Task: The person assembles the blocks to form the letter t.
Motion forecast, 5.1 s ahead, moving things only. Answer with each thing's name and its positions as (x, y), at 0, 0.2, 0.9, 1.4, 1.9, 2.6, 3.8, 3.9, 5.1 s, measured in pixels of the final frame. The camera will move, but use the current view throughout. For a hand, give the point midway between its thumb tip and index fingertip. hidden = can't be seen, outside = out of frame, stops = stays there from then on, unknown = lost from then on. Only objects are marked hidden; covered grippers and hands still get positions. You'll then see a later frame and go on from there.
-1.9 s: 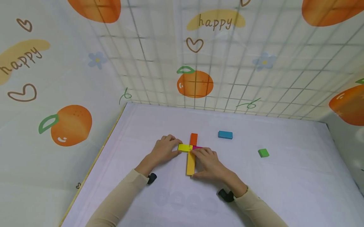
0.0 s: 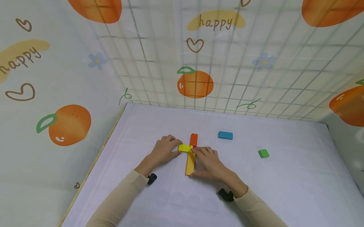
small green square block: (264, 153) (264, 153) (264, 153) (264, 153) (264, 153) (264, 153) (264, 153) (264, 153) (245, 155)
right hand: (190, 162) (193, 158) (217, 152) (231, 153) (244, 152) (262, 150) (263, 155) (264, 155) (243, 156)

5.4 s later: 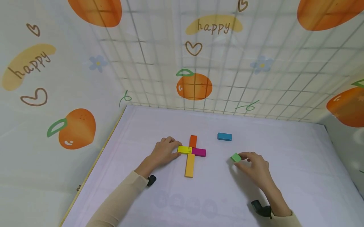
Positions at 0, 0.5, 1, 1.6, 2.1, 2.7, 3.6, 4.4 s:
small green square block: (236, 158) (223, 164) (211, 170) (200, 177) (196, 181) (194, 184) stops
right hand: (235, 159) (223, 165) (210, 172) (199, 178) (195, 183) (193, 185) (191, 186) (197, 180)

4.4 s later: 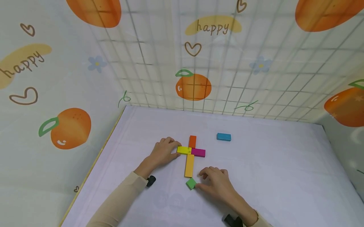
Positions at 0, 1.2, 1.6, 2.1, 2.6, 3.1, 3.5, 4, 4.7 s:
blue rectangular block: (224, 137) (224, 137) (224, 137) (224, 136) (224, 137) (225, 137) (227, 138) (226, 144) (222, 157)
right hand: (196, 181) (221, 144) (224, 137) (222, 135) (222, 137) (223, 137) (224, 138) (224, 144) (220, 158)

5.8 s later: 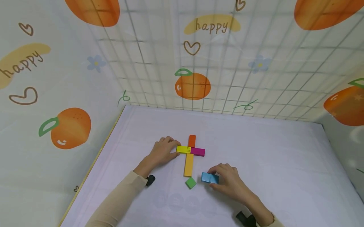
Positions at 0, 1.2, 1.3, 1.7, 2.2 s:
blue rectangular block: (210, 178) (204, 189) stops
right hand: (207, 179) (201, 190) stops

